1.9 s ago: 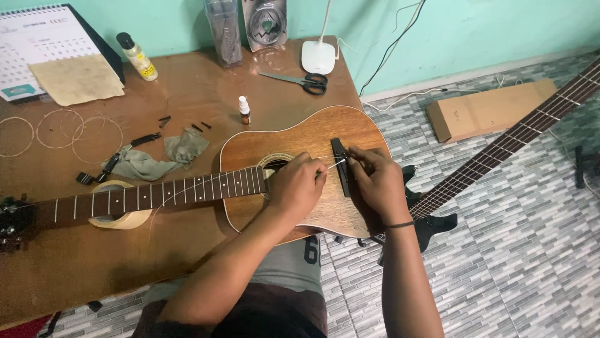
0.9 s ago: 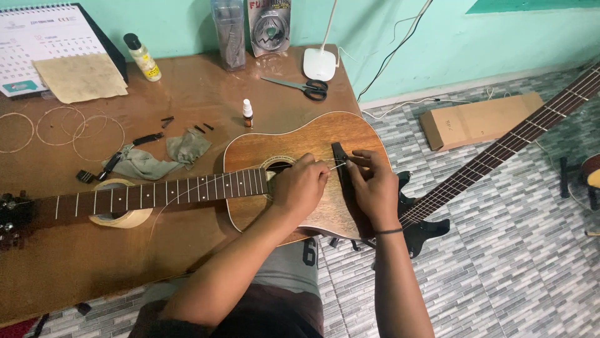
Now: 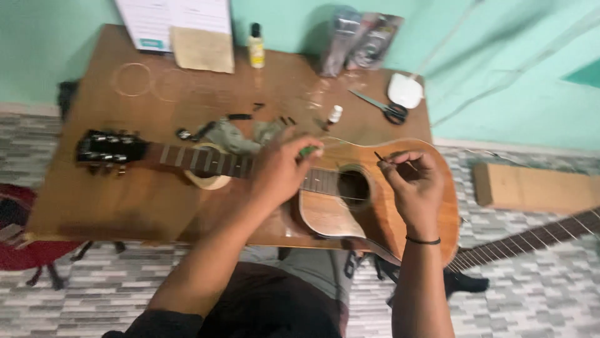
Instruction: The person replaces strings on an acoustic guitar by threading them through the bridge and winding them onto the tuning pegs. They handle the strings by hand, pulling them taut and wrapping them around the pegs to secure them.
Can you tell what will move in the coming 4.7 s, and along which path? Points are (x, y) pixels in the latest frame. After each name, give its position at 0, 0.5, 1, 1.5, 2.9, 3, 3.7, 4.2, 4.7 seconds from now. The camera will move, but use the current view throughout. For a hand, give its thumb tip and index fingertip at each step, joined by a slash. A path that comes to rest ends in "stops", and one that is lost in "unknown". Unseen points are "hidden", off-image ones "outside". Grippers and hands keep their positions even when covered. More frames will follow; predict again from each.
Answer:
thin metal guitar string: (344, 165) (344, 165) hidden hidden (371, 188) (367, 192) (236, 266) (265, 282) (301, 294)
green-handled pin prying tool: (309, 151) (249, 113) (266, 118) hidden (260, 122) stops
black bridge pin: (379, 157) (289, 109) hidden hidden (287, 120) stops
left hand: (317, 153)/(322, 143) (247, 115)/(248, 112) (258, 99)/(259, 108) (295, 131)/(300, 123) (350, 192)/(344, 194) (335, 197)/(333, 193) (164, 175)/(173, 160) (249, 216)/(259, 212) (289, 261)/(291, 254)
right hand: (382, 165)/(395, 162) (295, 114)/(294, 104) (289, 119)/(288, 113) (352, 133)/(359, 126) (448, 190)/(451, 186) (442, 200)/(442, 184) (364, 228)/(365, 220) (313, 239)/(313, 234) (331, 229)/(337, 220)

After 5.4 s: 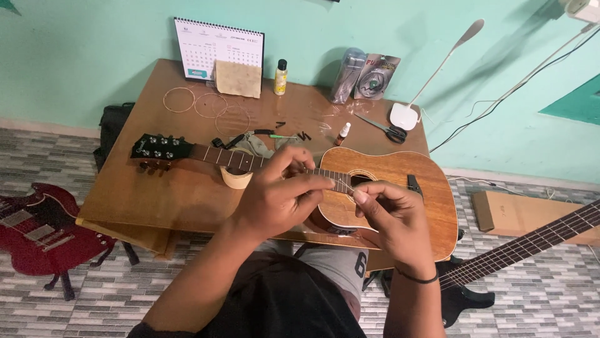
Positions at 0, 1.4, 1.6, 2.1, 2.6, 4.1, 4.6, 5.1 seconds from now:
thin metal guitar string: (343, 184) (346, 184) (347, 184) (340, 170) (347, 157) (367, 143) (352, 160) (336, 140)
left hand: (317, 180)/(329, 187) (338, 194)/(341, 176) (342, 188)/(343, 183) (307, 160)/(307, 158) (312, 156)/(311, 155) (307, 159)/(307, 162) (321, 163)/(321, 171) (290, 145)/(291, 150)
right hand: (357, 195)/(354, 199) (352, 187)/(355, 181) (352, 190)/(349, 185) (391, 209)/(391, 209) (438, 193)/(432, 204) (411, 190)/(408, 191) (383, 195)/(396, 176) (411, 205)/(397, 198)

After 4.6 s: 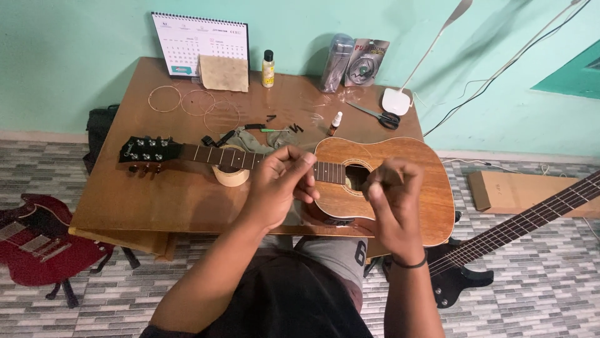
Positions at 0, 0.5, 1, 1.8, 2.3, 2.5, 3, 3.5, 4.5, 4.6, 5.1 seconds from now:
thin metal guitar string: (342, 150) (325, 131) (366, 133) (334, 133) (361, 192) (348, 177) (372, 193) (374, 192) (364, 181) (363, 181) (350, 169)
left hand: (310, 155)/(311, 164) (278, 140)/(280, 145) (326, 171)/(329, 175) (301, 159)/(299, 158) (340, 199)/(333, 198) (325, 178)/(316, 179) (345, 202)/(337, 200) (345, 209)/(337, 207) (348, 217)/(346, 216) (346, 218)/(343, 218) (317, 183)/(311, 185)
right hand: (376, 185)/(388, 164) (404, 193)/(390, 186) (383, 177)/(377, 173) (421, 190)/(409, 190) (384, 178)/(385, 174) (395, 191)/(393, 190) (406, 175)/(409, 178) (397, 179)/(402, 181) (385, 190)/(398, 190) (389, 192)/(401, 191) (412, 185)/(409, 182)

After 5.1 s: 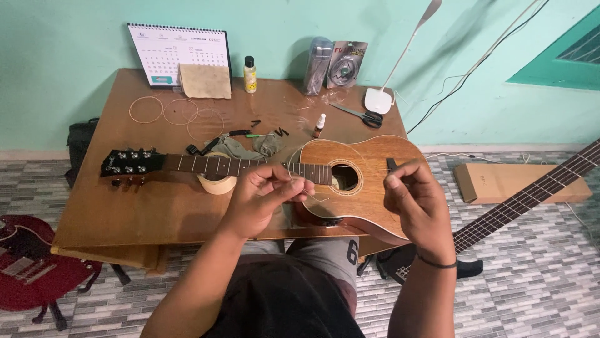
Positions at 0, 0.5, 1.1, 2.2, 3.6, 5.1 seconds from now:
thin metal guitar string: (333, 169) (336, 174) (346, 167) (328, 189) (319, 186) (332, 193)
left hand: (301, 185)/(295, 187) (310, 188)/(301, 189) (331, 202)/(325, 206) (309, 172)/(307, 189) (307, 165)/(310, 179) (328, 189)/(328, 201)
right hand: (394, 180)/(391, 178) (387, 184)/(382, 194) (375, 176)/(373, 179) (350, 205)/(347, 204) (330, 190)/(331, 185) (336, 199)/(341, 194)

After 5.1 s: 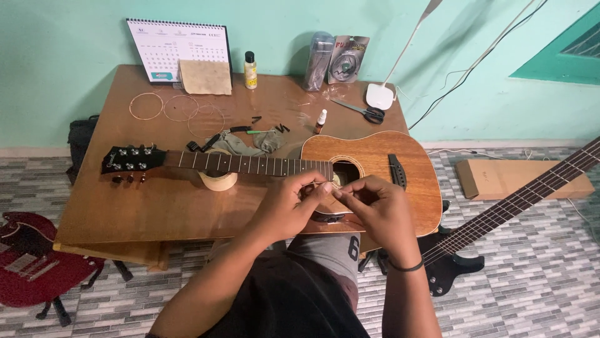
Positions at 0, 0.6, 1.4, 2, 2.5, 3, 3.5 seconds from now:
thin metal guitar string: (334, 190) (331, 190) (329, 191) (329, 194) (328, 196) (326, 195) (321, 190)
left hand: (329, 186)/(330, 198) (321, 174)/(326, 187) (329, 181)/(328, 192) (319, 179)/(321, 187) (316, 183)/(317, 193) (320, 177)/(320, 189) (302, 169)/(311, 177)
right hand: (337, 196)/(343, 190) (340, 197)/(344, 193) (338, 188)/(357, 184) (349, 200)/(354, 184) (351, 202)/(365, 195) (344, 199)/(358, 190) (365, 188)/(343, 179)

